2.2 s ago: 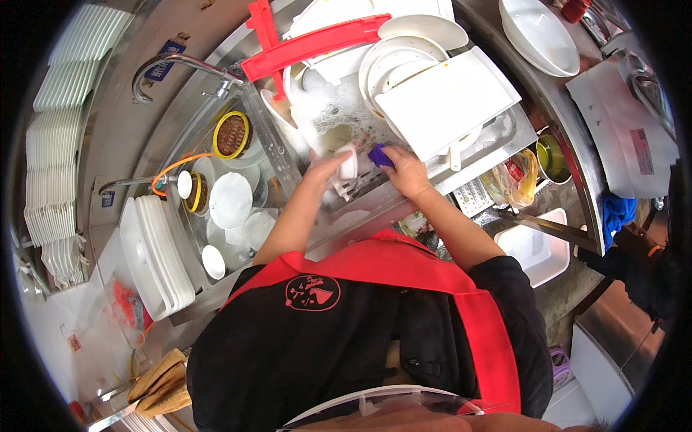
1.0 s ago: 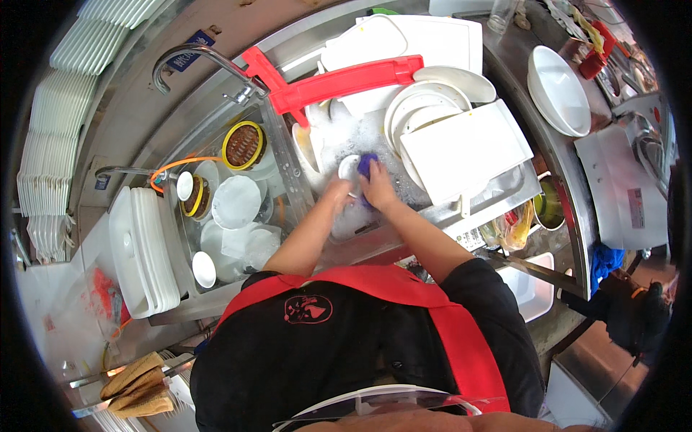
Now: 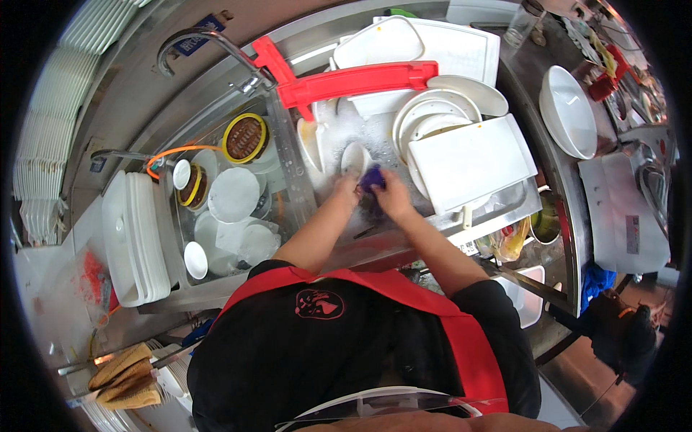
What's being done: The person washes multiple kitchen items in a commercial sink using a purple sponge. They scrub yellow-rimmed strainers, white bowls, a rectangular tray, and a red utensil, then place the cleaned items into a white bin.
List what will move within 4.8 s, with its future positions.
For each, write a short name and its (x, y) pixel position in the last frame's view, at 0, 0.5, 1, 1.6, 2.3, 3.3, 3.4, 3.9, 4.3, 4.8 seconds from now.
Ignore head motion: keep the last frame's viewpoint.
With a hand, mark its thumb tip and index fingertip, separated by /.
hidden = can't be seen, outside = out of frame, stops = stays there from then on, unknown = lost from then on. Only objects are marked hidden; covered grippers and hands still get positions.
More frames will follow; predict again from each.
purple scrubbing cloth: (372, 178) (381, 150) (375, 190) (382, 194) (385, 191) hidden hidden (316, 162) (314, 157) (310, 149)
small white bowl: (355, 160) (368, 179) (249, 184) (223, 171) stops
long white rectangular tray: hidden hidden hidden hidden (290, 161) (324, 162) (327, 159) (314, 133) (335, 171) (347, 174)
left hand: (353, 166)/(360, 172) (365, 172)/(374, 183) (260, 179)/(260, 176) (330, 155)/(322, 148) (258, 157)/(250, 151) (298, 152)/(302, 154) (303, 145)/(305, 142) (307, 151)/(310, 145) (315, 182)/(313, 162) (320, 191)/(325, 168)
right hand: (375, 186)/(380, 172) (379, 144)/(384, 139) (386, 198)/(379, 191) (387, 204)/(387, 195) (386, 196)/(389, 187) (372, 201)/(375, 196) (365, 180)/(370, 171) (316, 148)/(325, 138) (369, 173)/(374, 168) (315, 155)/(320, 136)

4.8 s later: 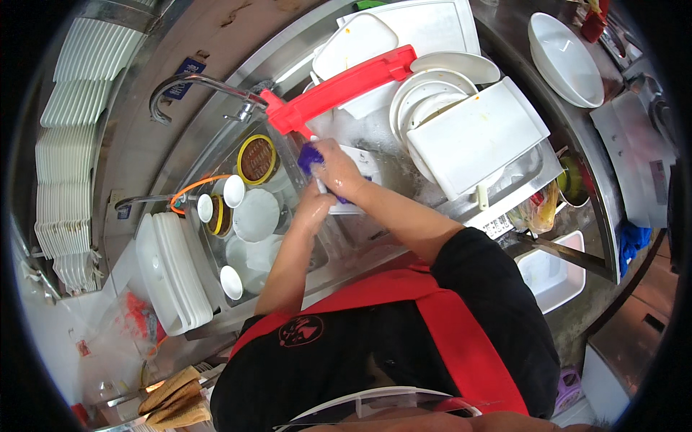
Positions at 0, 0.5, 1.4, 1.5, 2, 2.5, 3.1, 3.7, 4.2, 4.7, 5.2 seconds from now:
purple scrubbing cloth: (313, 160) (333, 151) (367, 137) (376, 138) (355, 145) (346, 117) (371, 192) (391, 188) (355, 181) (309, 172) (327, 139)
long white rectangular tray: (355, 176) (344, 177) (309, 180) (306, 181) (310, 174) (307, 189) (324, 173) (343, 194) (327, 185) (347, 171) (339, 174)
left hand: (331, 198)/(333, 175) (330, 189)/(328, 182) (267, 225)/(263, 202) (266, 228)/(261, 207) (273, 199)/(273, 195) (273, 212)/(272, 204) (288, 219)/(271, 206) (320, 223)/(315, 221) (280, 173)/(290, 174) (295, 151)/(318, 151) (307, 148)/(325, 148)
right hand: (318, 165)/(319, 146) (382, 175)/(386, 172) (357, 140)/(370, 129) (362, 138)/(375, 136) (338, 158)/(361, 134) (326, 126)/(339, 97) (356, 173)/(356, 170) (378, 166)/(378, 170) (397, 182)/(400, 174) (315, 187)/(318, 167) (329, 151)/(330, 137)

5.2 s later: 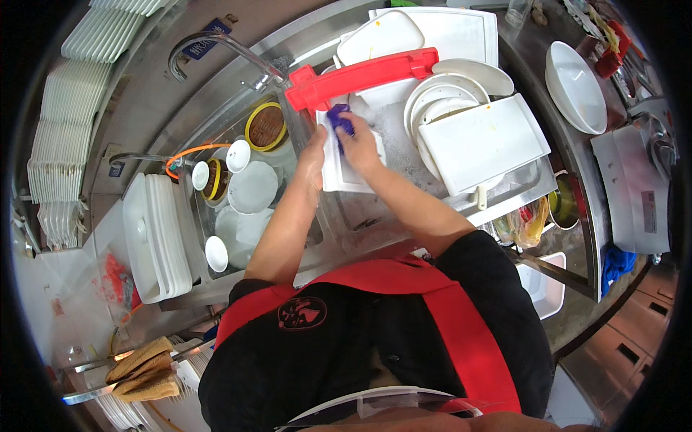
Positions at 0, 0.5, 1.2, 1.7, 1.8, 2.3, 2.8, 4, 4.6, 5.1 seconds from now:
purple scrubbing cloth: (341, 120) (369, 188) (314, 153) (390, 133) (393, 138) (382, 169) (383, 168) (400, 183) (400, 174) (381, 144)
long white rectangular tray: (346, 157) (347, 165) (353, 173) (320, 186) (318, 187) (220, 169) (230, 200) (239, 215) stops
left hand: (320, 126)/(336, 129) (333, 145)/(340, 147) (319, 188)/(311, 169) (286, 209)/(274, 186) (280, 209)/(268, 185) (207, 223)/(191, 215) (228, 233)/(222, 224) (353, 156)/(340, 152) (373, 169)/(370, 157) (353, 175)/(353, 163)
right hand: (341, 132)/(344, 119) (383, 200)/(372, 196) (318, 172)/(316, 152) (385, 118)/(388, 111) (386, 121)/(389, 117) (380, 174)/(380, 157) (385, 178)/(386, 160) (405, 199)/(402, 181) (398, 187)/(400, 170) (381, 146)/(384, 144)

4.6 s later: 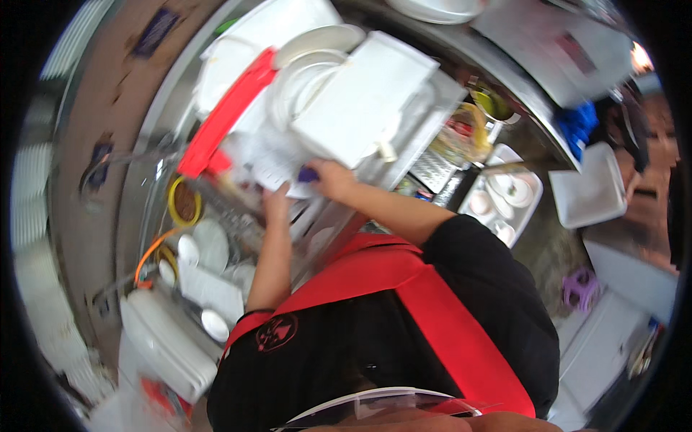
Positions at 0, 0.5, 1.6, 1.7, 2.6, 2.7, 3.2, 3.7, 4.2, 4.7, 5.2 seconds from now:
purple scrubbing cloth: (308, 174) (283, 156) (285, 169) (281, 173) (274, 184) (274, 185) (285, 187) (298, 190) (324, 173) (321, 175) (325, 179)
round white perforated plate: (275, 175) (278, 186) (253, 188) (249, 188) (301, 197) (301, 200) (290, 192) (259, 167) (192, 306) (195, 290) (195, 290)
left hand: (287, 182)/(280, 173) (269, 200)/(265, 189) (211, 202)/(215, 195) (209, 197)/(217, 189) (275, 193)/(281, 188) (267, 192)/(281, 186) (267, 196)/(268, 192) (231, 185)/(233, 179) (189, 323)/(183, 328) (205, 247)/(193, 241) (247, 152)/(225, 161)
right hand: (313, 186)/(307, 170) (283, 159)/(286, 154) (277, 143)/(276, 149) (275, 152)/(275, 157) (284, 187)/(284, 178) (274, 198)/(273, 188) (290, 174)/(293, 164) (308, 192)/(302, 187) (334, 170)/(327, 167) (333, 171)/(326, 168) (344, 184)/(331, 178)

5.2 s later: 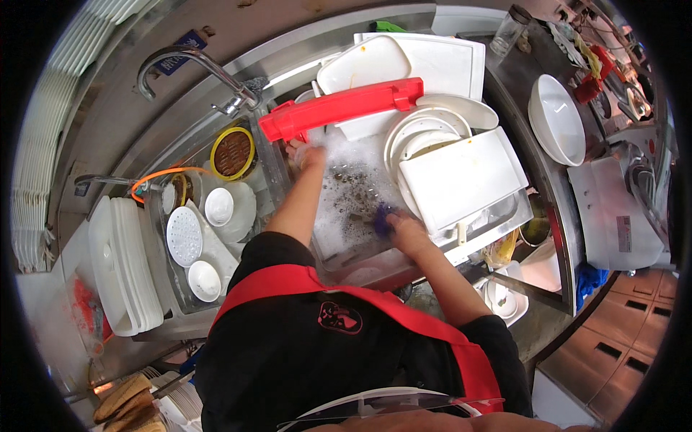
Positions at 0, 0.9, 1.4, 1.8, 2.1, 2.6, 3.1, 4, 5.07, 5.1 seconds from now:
purple scrubbing cloth: (383, 219) (377, 214) (378, 214) (380, 213) (379, 212) (376, 206) (301, 194) (302, 171) (327, 186) (336, 191)
long red plastic stand piece: (294, 130) (304, 166) (318, 182) (327, 198) (328, 207) (328, 269) (340, 206) (350, 198) (333, 195) (333, 194)
left hand: (320, 147)/(294, 141) (307, 173)/(285, 153) (321, 181)/(311, 175) (335, 202)/(333, 201) (315, 192)/(319, 186) (300, 230)/(316, 231) (282, 184)/(297, 181) (288, 146)/(307, 147) (310, 183)/(299, 169) (310, 182)/(298, 168)
right hand: (397, 234)/(388, 221) (387, 232)/(377, 221) (387, 229)/(380, 218) (388, 227)/(384, 217) (386, 224)/(382, 214) (379, 211)/(380, 198) (306, 216)/(311, 195) (307, 194)/(312, 173) (328, 194)/(326, 187) (335, 197)/(336, 190)

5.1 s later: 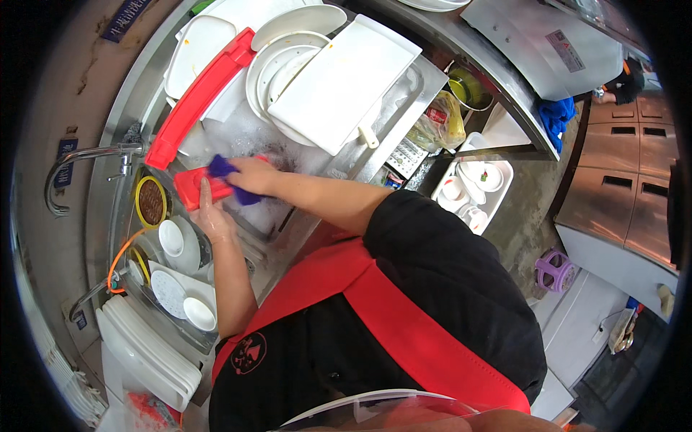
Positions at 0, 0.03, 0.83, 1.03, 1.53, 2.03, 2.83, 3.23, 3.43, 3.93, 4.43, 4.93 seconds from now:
purple scrubbing cloth: (227, 173) (239, 171) (287, 160) (281, 161) (237, 210) (260, 152) (225, 197) (279, 171) (269, 167) (237, 153) (252, 142) (282, 152)
long red plastic stand piece: (214, 183) (213, 182) (194, 189) (224, 199) (270, 222) (267, 222) (248, 202) (243, 209) (241, 217) (247, 205) (237, 220) (178, 251)
left hand: (205, 182)/(193, 177) (203, 182)/(190, 177) (161, 222)/(144, 196) (207, 219)/(205, 206) (228, 190)/(233, 186) (269, 189)/(275, 187) (226, 163)/(237, 154) (239, 181)/(252, 179) (245, 213)/(250, 201) (260, 237)/(248, 201) (252, 269)/(241, 231) (207, 274)/(184, 260)
right hand: (230, 180)/(229, 174) (240, 177)/(241, 169) (280, 152)/(282, 130) (288, 164)/(287, 151) (240, 213)/(234, 199) (267, 153)/(273, 150) (232, 205)/(232, 187) (270, 157)/(276, 148) (285, 168)/(284, 158) (237, 161)/(240, 149) (240, 114)/(238, 116) (278, 148)/(271, 141)

